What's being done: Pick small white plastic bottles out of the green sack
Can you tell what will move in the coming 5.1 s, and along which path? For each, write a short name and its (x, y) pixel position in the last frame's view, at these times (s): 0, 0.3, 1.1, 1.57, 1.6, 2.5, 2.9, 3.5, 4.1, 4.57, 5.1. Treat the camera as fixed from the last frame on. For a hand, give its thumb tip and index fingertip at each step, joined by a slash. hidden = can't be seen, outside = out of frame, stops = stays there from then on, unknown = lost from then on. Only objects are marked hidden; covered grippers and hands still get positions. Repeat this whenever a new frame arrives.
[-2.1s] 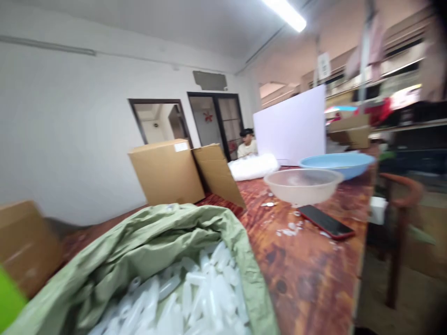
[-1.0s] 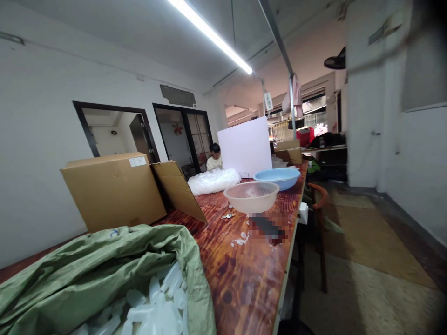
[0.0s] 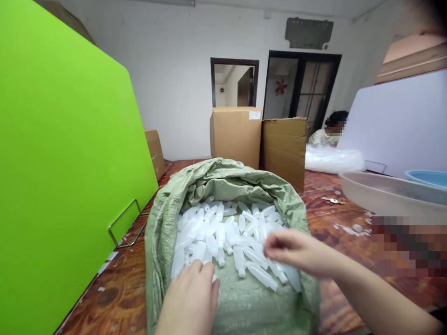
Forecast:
small white plastic bottle: hidden hidden (208, 279) (229, 300) (230, 301) (227, 295) (241, 319) (246, 332) (196, 300) (196, 295) (199, 321)
small white plastic bottle: hidden hidden hidden hidden hidden (185, 285) (185, 285) (185, 285) hidden hidden outside
left hand: (212, 292)/(219, 293) (188, 300)/(204, 290) (212, 279)/(200, 267) (233, 296)/(216, 291) (234, 297)/(216, 292) (228, 289)/(215, 284) (250, 329)/(249, 311) outside/(243, 327) (176, 301)/(189, 299) (194, 312)/(203, 297) outside
right hand: (264, 253)/(263, 255) (228, 211)/(229, 208) (233, 297)/(231, 278) (253, 321)/(248, 306) (251, 320)/(248, 303) (250, 315)/(244, 286) (259, 302)/(266, 333) (238, 298)/(254, 329) (189, 271)/(182, 263) (199, 269)/(197, 257) outside

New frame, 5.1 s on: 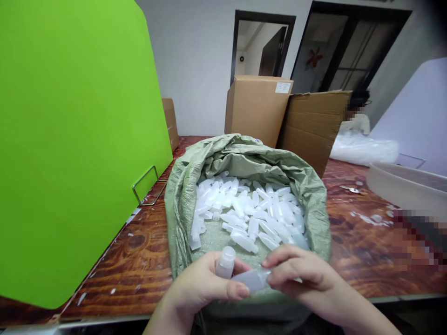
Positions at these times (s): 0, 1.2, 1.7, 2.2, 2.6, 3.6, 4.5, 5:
small white plastic bottle: (225, 264) (243, 279) (247, 286) (205, 250) (234, 309) (195, 262) (210, 265) (225, 273)
small white plastic bottle: (251, 280) (257, 276) (255, 279) (220, 243) (254, 319) (210, 263) (226, 266) (241, 273)
small white plastic bottle: (244, 242) (244, 242) (244, 242) (246, 245) (247, 275) (238, 267) (247, 273) (255, 273)
left hand: (250, 295)/(254, 283) (234, 284)/(248, 267) (238, 291)/(253, 280) (221, 252)/(221, 242) (231, 329)/(251, 318) (214, 306)/(219, 287) (234, 308)/(235, 291) (252, 312)/(244, 298)
right hand: (278, 282)/(268, 286) (270, 267)/(262, 269) (261, 273)/(275, 294) (254, 252)/(254, 246) (257, 286)/(250, 275) (249, 274)/(240, 260) (262, 278)/(254, 265) (262, 264)/(264, 281)

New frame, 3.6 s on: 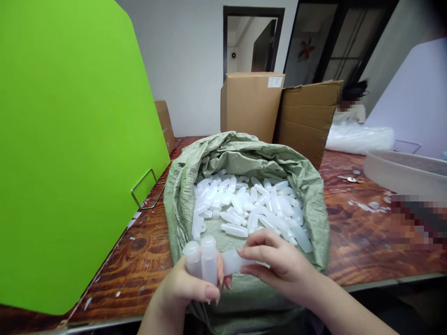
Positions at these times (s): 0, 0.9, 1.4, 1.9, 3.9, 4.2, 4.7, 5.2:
small white plastic bottle: (193, 261) (209, 262) (225, 269) (248, 285) hidden hidden hidden hidden
small white plastic bottle: (209, 261) (225, 262) (240, 268) (267, 288) hidden hidden hidden hidden
small white plastic bottle: (235, 262) (245, 267) (253, 267) (281, 289) hidden hidden hidden hidden
small white plastic bottle: hidden (198, 229) (198, 229) (198, 229) (198, 229) (189, 227) (179, 225) (154, 219)
left hand: (213, 301)/(219, 283) (233, 301)/(234, 285) (251, 303)/(244, 291) (280, 334)/(270, 318) (198, 232)/(205, 226) (187, 244)/(196, 224) (180, 227)/(181, 216) (162, 220)/(154, 212)
right hand: (247, 268)/(238, 255) (261, 271)/(253, 259) (260, 257)/(263, 274) (275, 259)/(292, 287) unknown

